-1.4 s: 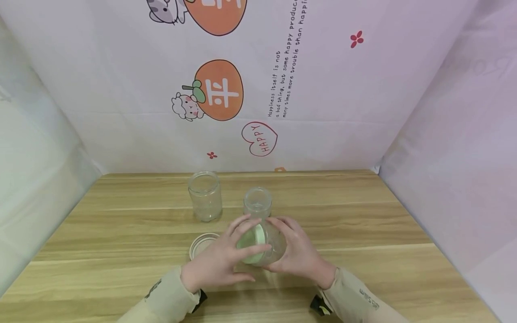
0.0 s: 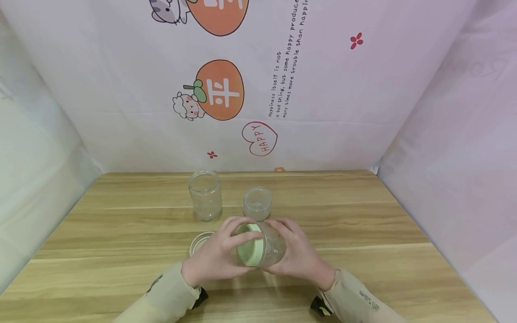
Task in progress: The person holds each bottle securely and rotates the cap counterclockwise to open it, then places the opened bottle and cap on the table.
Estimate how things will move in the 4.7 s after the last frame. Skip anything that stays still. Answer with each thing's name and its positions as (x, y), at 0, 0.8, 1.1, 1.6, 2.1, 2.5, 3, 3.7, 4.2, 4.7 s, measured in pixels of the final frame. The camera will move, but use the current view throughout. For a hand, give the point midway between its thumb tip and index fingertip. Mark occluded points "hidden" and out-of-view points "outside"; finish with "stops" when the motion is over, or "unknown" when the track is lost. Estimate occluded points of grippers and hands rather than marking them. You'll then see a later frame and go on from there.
wide clear plastic jar: (271, 244) (271, 242) (273, 241) (276, 250) (275, 249) (273, 245) (274, 244) (289, 228) (342, 217) (373, 223)
light green lid: (250, 244) (251, 242) (253, 240) (255, 252) (252, 249) (250, 243) (251, 241) (246, 235) (286, 254) (318, 252)
left hand: (264, 253) (263, 232) (264, 231) (264, 265) (263, 255) (261, 244) (262, 240) (254, 225) (293, 247) (323, 249)
right hand: (269, 246) (270, 245) (271, 244) (270, 251) (271, 252) (272, 248) (275, 247) (296, 230) (345, 220) (375, 221)

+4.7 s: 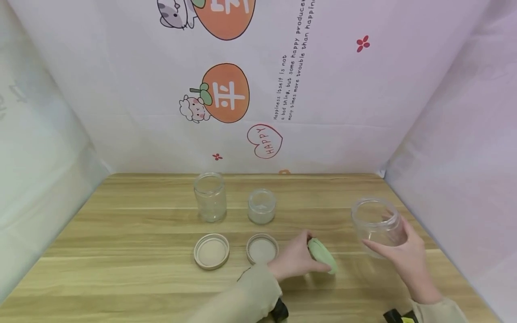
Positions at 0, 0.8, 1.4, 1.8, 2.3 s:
wide clear plastic jar: (379, 227) (389, 230) (379, 228) (371, 222) (340, 209)
light green lid: (322, 256) (326, 246) (323, 248) stops
left hand: (328, 253) (329, 243) (326, 247) (324, 237) (305, 233)
right hand: (381, 225) (392, 228) (382, 226) (374, 219) (345, 205)

